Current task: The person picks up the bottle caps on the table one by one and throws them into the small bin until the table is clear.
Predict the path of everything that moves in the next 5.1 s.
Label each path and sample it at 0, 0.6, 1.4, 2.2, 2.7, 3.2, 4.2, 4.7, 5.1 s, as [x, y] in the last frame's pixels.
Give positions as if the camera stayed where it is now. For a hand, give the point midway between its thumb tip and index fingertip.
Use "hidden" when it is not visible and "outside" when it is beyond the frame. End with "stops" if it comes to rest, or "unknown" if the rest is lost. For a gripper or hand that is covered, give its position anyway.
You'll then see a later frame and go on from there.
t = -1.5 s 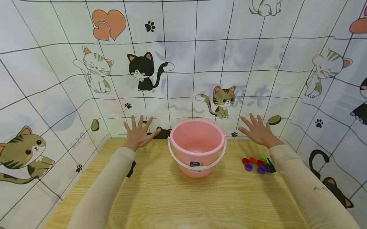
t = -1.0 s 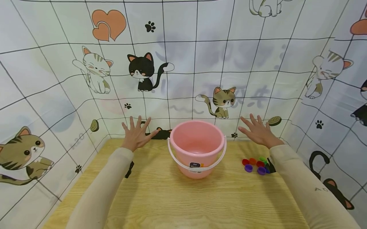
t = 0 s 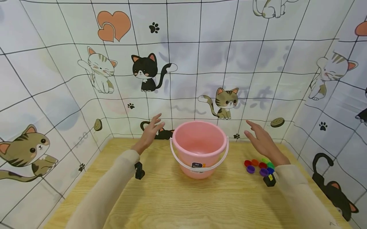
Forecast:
pink plastic bucket: [200, 150] [200, 150] [200, 150] [201, 155] [204, 165] [206, 172] stops
left hand: [164, 118] [182, 123] [185, 127] [185, 137] [186, 146] [187, 151] stops
right hand: [248, 126] [251, 132] [253, 139] [257, 143] [258, 142] [266, 143] [273, 161] [273, 166] [274, 168]

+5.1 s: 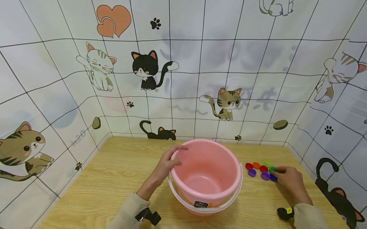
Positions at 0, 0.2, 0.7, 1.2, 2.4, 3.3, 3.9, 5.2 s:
dark green bottle cap: [272, 169] [272, 170] [274, 169] [276, 169] [277, 166] [271, 160] [268, 156] [252, 153]
right hand: [277, 171] [277, 171] [279, 168] [279, 169] [279, 164] [272, 159] [269, 155] [253, 153]

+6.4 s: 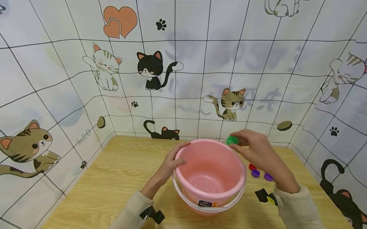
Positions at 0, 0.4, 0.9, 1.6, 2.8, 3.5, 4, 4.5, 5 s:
dark green bottle cap: [232, 141] [224, 139] [218, 137] [212, 135] [207, 138] [207, 140] [199, 180] stops
right hand: [233, 142] [224, 140] [219, 137] [213, 136] [209, 139] [210, 141] [209, 140] [209, 140] [213, 142]

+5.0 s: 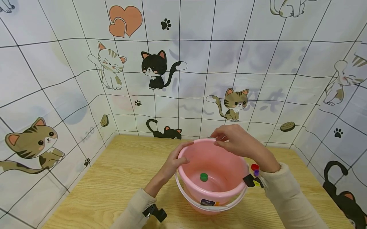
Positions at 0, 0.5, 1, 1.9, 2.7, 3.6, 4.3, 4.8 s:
right hand: [216, 142] [227, 140] [247, 147] [270, 166] [280, 170] [278, 178] stops

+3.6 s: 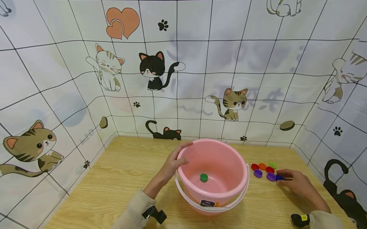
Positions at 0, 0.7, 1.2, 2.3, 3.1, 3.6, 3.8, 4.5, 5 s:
blue bottle cap: [279, 178] [279, 178] [279, 178] [281, 177] [282, 177] [282, 175] [282, 174] [280, 171] [280, 170]
right hand: [278, 177] [279, 178] [279, 177] [282, 177] [282, 176] [282, 175] [282, 174] [281, 170] [280, 169]

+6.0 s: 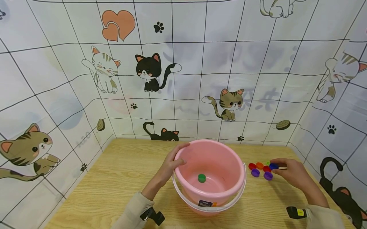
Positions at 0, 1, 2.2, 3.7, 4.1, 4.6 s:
blue bottle cap: [274, 167] [269, 164] [247, 154] [227, 137] [222, 135] [220, 133]
right hand: [274, 167] [269, 165] [246, 155] [228, 138] [223, 136] [220, 134]

